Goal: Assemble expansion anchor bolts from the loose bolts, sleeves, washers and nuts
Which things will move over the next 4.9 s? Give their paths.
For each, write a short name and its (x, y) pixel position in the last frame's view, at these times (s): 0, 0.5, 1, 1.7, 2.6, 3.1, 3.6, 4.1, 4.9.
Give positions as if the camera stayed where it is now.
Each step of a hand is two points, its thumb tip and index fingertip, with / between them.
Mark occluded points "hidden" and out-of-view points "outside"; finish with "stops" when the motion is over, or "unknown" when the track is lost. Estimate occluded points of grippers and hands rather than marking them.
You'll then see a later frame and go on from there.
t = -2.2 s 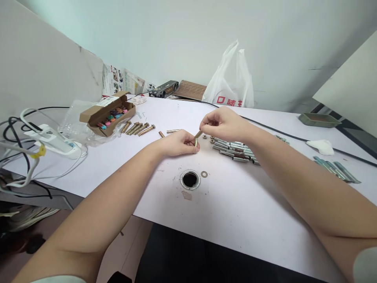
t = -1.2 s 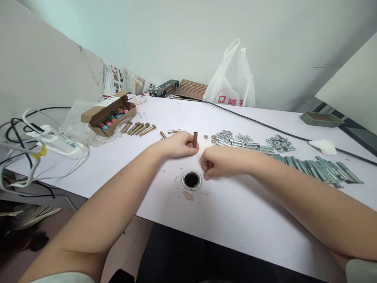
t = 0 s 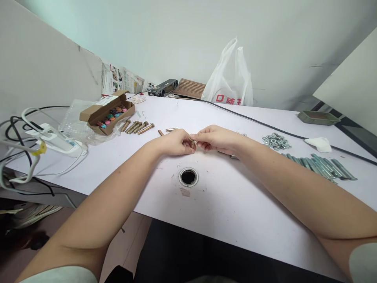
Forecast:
brass-coloured anchor bolt: (194, 145) (192, 143) (191, 142) (190, 135) (190, 137) (190, 137) (190, 138) (190, 138) (177, 122)
brass-coloured expansion sleeve: (194, 144) (193, 142) (191, 141) (190, 135) (190, 136) (190, 137) (190, 137) (190, 137) (177, 121)
flat metal washer: (194, 141) (193, 140) (192, 139) (190, 132) (190, 133) (190, 134) (190, 134) (190, 134) (177, 116)
brass-coloured hex nut: hidden hidden (203, 136) (191, 130) (190, 131) (190, 132) (190, 133) (190, 133) (177, 114)
left hand: (195, 152)/(193, 152) (195, 153)/(193, 152) (193, 153)/(193, 152) (193, 145)/(192, 145) (194, 145)/(189, 146) (195, 146)/(191, 145) (195, 147)/(192, 146) (194, 147)/(190, 147) (186, 130)/(180, 135)
right hand: (190, 140)/(200, 144) (190, 140)/(202, 143) (203, 136)/(206, 135) (194, 132)/(189, 132) (191, 132)/(194, 132) (211, 108)/(199, 128) (209, 110)/(199, 127) (198, 123)/(192, 131) (204, 117)/(206, 137)

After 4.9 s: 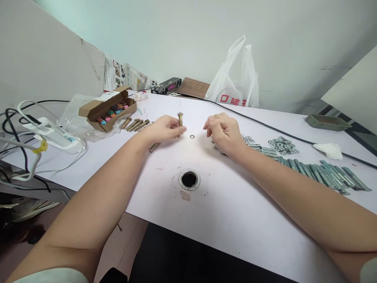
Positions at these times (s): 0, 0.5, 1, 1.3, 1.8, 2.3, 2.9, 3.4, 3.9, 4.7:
brass-coloured anchor bolt: (151, 147) (151, 147) (151, 147) (157, 142) (166, 131) (157, 134) (171, 134) (178, 133) stops
copper-coloured expansion sleeve: (164, 132) (164, 132) (164, 132) (164, 132) (164, 132) (170, 128) (177, 123) (182, 125) (181, 132) (181, 133)
flat metal washer: (192, 137) (192, 137) (192, 137) (192, 137) (192, 137) (192, 137) (192, 137) (192, 137) (192, 138) (186, 127)
right hand: (210, 117)/(210, 138) (196, 140)/(201, 150) (195, 139)/(200, 149) (196, 139)/(200, 149) (202, 131)/(200, 135) (166, 141)/(169, 137) (185, 130)/(185, 135) (186, 130)/(184, 134) (192, 139)/(194, 139) (182, 127)/(187, 130)

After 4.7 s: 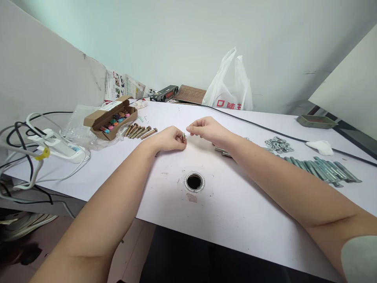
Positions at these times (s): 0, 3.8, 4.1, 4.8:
copper-coloured expansion sleeve: (184, 138) (176, 138) (177, 138) (184, 137)
right hand: (184, 131)/(188, 135) (207, 248)/(199, 249) unknown

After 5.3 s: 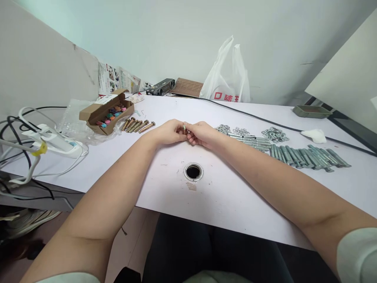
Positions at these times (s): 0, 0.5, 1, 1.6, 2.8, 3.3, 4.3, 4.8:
flat metal washer: (184, 126) (184, 127) (190, 119) hidden (182, 128) (186, 127) (188, 127) (189, 127)
brass-coloured hex nut: hidden hidden hidden hidden (210, 131) (207, 127) (187, 125) (189, 125)
right hand: (182, 123)/(185, 133) (183, 128)/(184, 134) (187, 116)/(189, 124) (188, 127)/(183, 126) (211, 130)/(213, 130) (207, 129)/(211, 130) (186, 127)/(186, 128) (184, 131)/(189, 126)

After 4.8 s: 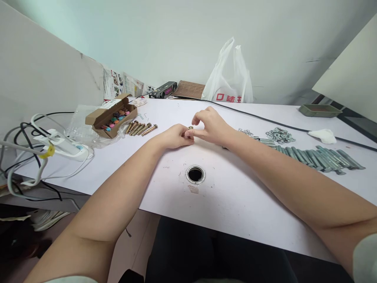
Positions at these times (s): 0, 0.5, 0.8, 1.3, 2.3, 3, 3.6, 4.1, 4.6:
brass-coloured anchor bolt: (190, 133) (190, 134) (189, 134) (188, 134) hidden hidden hidden (158, 131) (158, 131)
copper-coloured expansion sleeve: hidden (190, 133) (189, 133) (188, 133) hidden hidden hidden (157, 132) (157, 132)
brass-coloured hex nut: (191, 127) (190, 128) (190, 129) (188, 128) hidden hidden hidden (163, 127) (163, 127)
brass-coloured anchor bolt: hidden hidden hidden hidden (159, 144) (167, 116) (183, 120) (195, 125) (196, 128)
metal hex nut: hidden hidden hidden hidden hidden hidden (205, 126) (200, 118) (199, 115)
right hand: (186, 133)/(191, 129) (194, 119)/(203, 135) (196, 119)/(196, 134) (192, 125)/(192, 136) (217, 115)/(224, 123) (210, 135)/(213, 130) (207, 132)/(207, 130) (199, 122)/(199, 128) (196, 121)/(198, 127)

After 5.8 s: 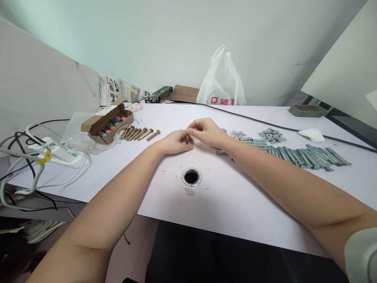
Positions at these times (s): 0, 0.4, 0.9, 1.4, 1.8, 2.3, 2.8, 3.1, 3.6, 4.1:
metal hex nut: (187, 131) (185, 130) (186, 131) (187, 131) (192, 137) (199, 146) (206, 155) (199, 148) (187, 133) (187, 133)
right hand: (186, 131)/(186, 134) (187, 131)/(183, 134) (183, 133)/(186, 133) (185, 137)/(189, 134) (190, 132)/(192, 133) (215, 162)/(217, 153) (209, 162)/(214, 156) (203, 151)/(203, 151) (190, 135)/(184, 135) (186, 135)/(193, 135)

